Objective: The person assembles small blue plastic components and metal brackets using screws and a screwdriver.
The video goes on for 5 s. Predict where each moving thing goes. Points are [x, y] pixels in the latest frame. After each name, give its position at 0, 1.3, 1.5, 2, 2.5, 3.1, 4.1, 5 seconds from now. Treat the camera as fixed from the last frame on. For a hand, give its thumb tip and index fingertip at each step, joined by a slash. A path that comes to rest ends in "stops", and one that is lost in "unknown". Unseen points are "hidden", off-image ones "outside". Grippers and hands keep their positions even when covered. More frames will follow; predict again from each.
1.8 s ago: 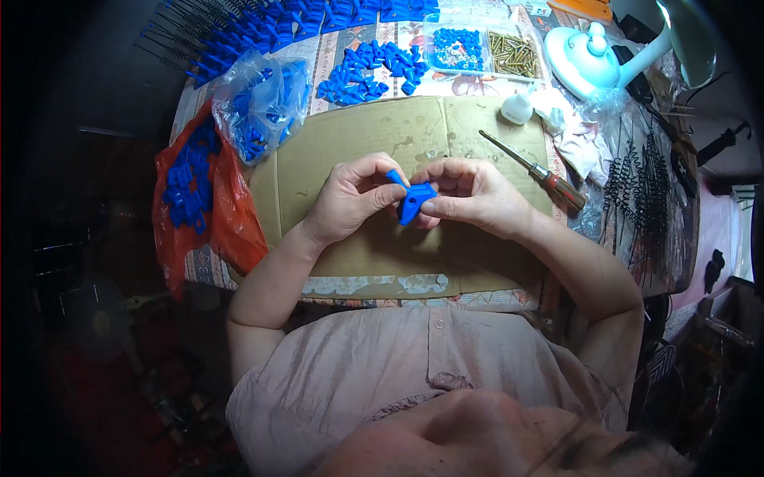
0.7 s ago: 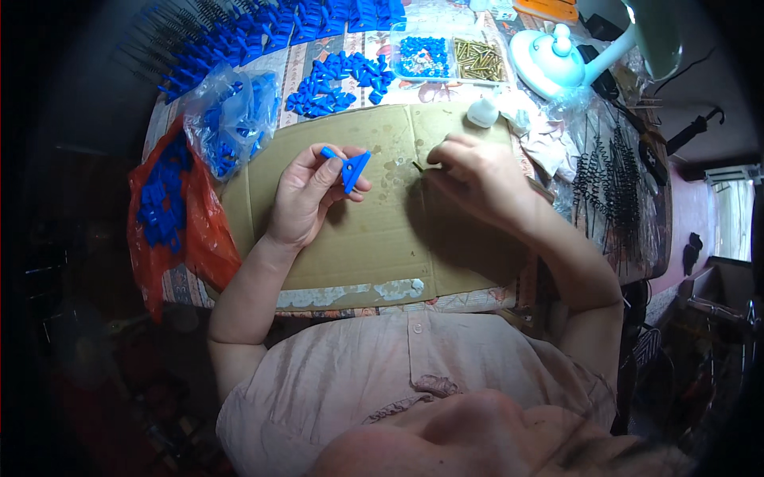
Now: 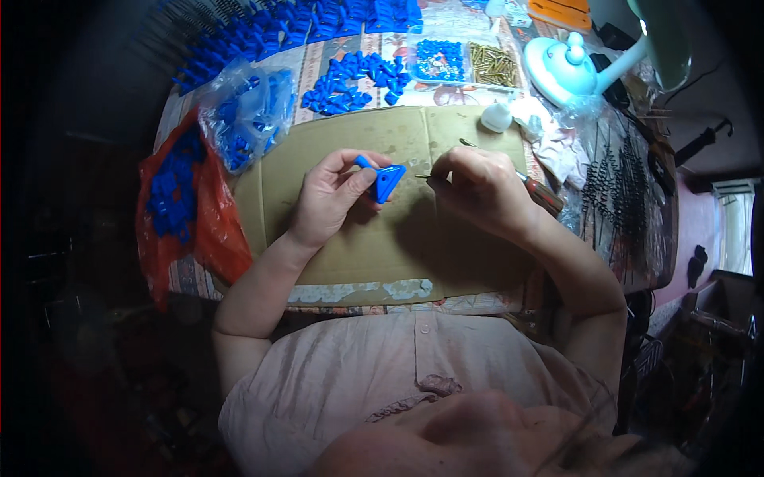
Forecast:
blue plastic bracket assembly: [386, 180] [394, 190] [393, 190] [387, 194] [383, 194] [386, 200] [385, 198] [381, 203]
left hand: [367, 168]/[374, 162] [386, 197]/[391, 179] [384, 202]/[389, 187] [379, 202]/[380, 188] [376, 201]/[376, 186] [379, 205]/[380, 192] [378, 202]/[379, 191] [372, 201]/[375, 190]
right hand: [436, 184]/[443, 177] [418, 206]/[423, 195] [414, 208]/[419, 198] [404, 211]/[415, 199] [406, 214]/[412, 201] [404, 216]/[411, 205] stops

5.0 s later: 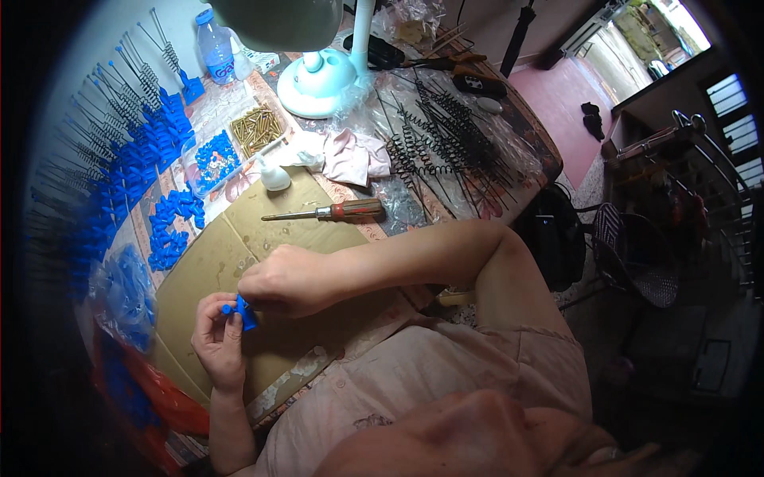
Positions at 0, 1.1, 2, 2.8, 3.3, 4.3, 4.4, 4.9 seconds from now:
blue plastic bracket assembly: [242, 311] [246, 317] [256, 337] [256, 326] [243, 323] [258, 312] [257, 313] [251, 301]
left hand: [236, 314]/[233, 304] [241, 314]/[239, 307] [246, 331]/[239, 314] [248, 323]/[230, 303] [256, 318]/[251, 306] [257, 320]/[253, 308] [254, 315]/[246, 299] [255, 315]/[244, 290]
right hand: [264, 311]/[262, 299] [265, 322]/[262, 304] [269, 339]/[254, 311] [272, 337]/[253, 309] [271, 322]/[268, 312] [274, 319]/[260, 310] [274, 314]/[260, 304] [279, 318]/[269, 316]

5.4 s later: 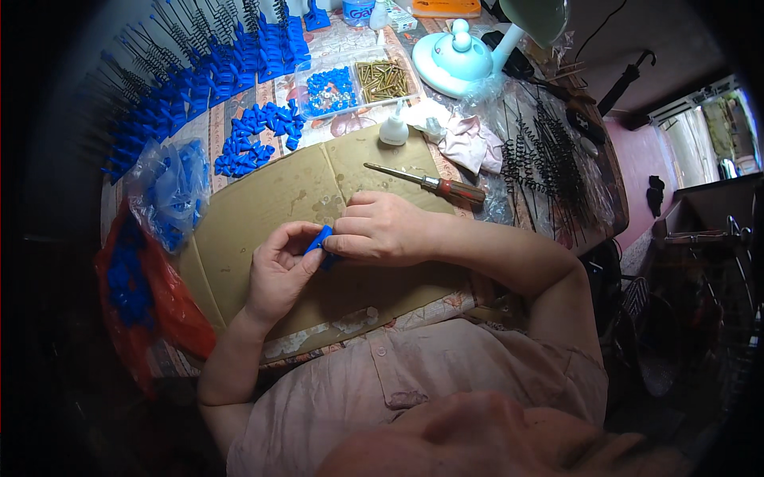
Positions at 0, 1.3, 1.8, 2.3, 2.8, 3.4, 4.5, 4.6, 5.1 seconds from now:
small metal nut: hidden hidden hidden hidden [304, 184] hidden [329, 234] stops
left hand: [319, 253]/[319, 227] [310, 242]/[312, 221] [317, 94]/[316, 89] [324, 93]/[320, 91] [299, 186]/[296, 182] [317, 227]/[317, 220] [321, 244]/[320, 236] stops
right hand: [348, 255]/[338, 246] [347, 245]/[330, 234] [343, 246]/[330, 235] [338, 241]/[324, 231] [336, 245]/[320, 233] [351, 245]/[331, 236] [356, 249]/[338, 242] stops

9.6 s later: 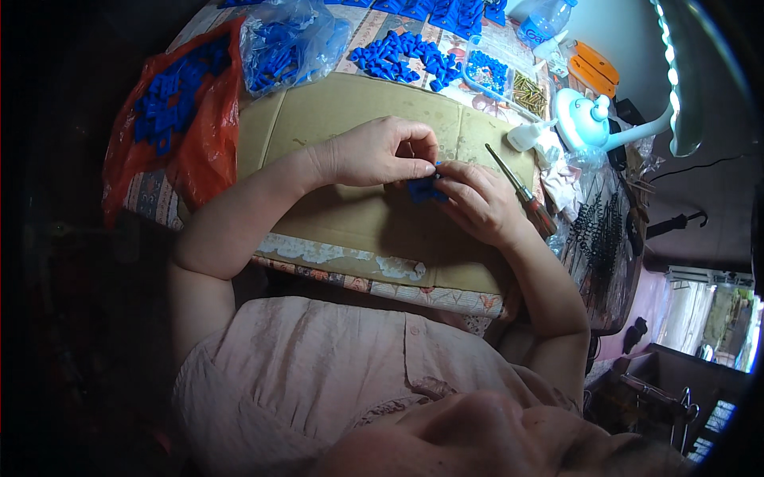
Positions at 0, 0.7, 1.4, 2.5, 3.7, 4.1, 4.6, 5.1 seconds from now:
blue plastic bracket assembly: [424, 188] [425, 187] [437, 182] [442, 160] [436, 141] [437, 132] [426, 105] [423, 101]
red-handled screwdriver: [524, 194] [524, 194] [524, 194] [524, 194] [524, 194] [527, 199] [510, 162] [490, 170]
left hand: [423, 174]/[428, 166] [428, 174]/[431, 165] [427, 179]/[438, 161] [431, 173]/[438, 150] [423, 157]/[426, 131] [429, 144]/[425, 125] [420, 117]/[412, 100] [416, 113]/[405, 94]
right hand: [443, 201]/[436, 183] [443, 202]/[437, 186] [447, 198]/[446, 178] [453, 182]/[465, 158] [538, 191]/[545, 181] [530, 211]/[540, 201] [506, 181]/[515, 162] [496, 188]/[502, 169]

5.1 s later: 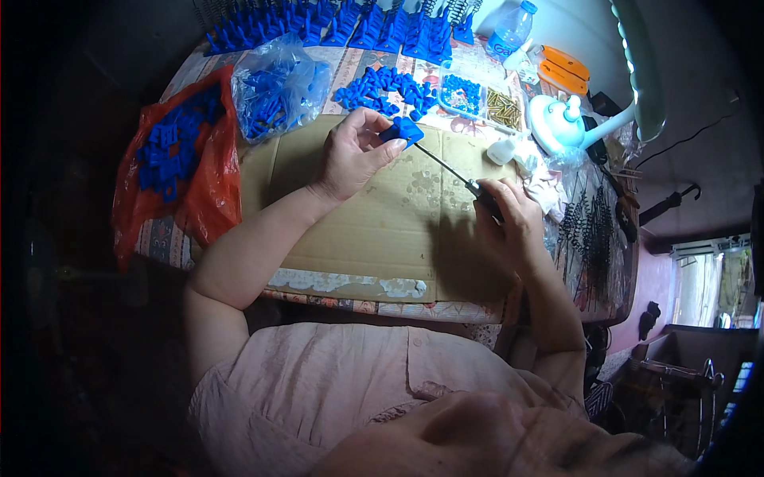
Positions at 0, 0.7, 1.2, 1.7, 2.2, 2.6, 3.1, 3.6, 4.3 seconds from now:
right hand: [482, 203]/[484, 185] [471, 209]/[474, 185] [470, 205]/[476, 190] [470, 206]/[475, 191] [467, 212]/[472, 191] [470, 213]/[476, 192] [468, 212]/[476, 191] stops

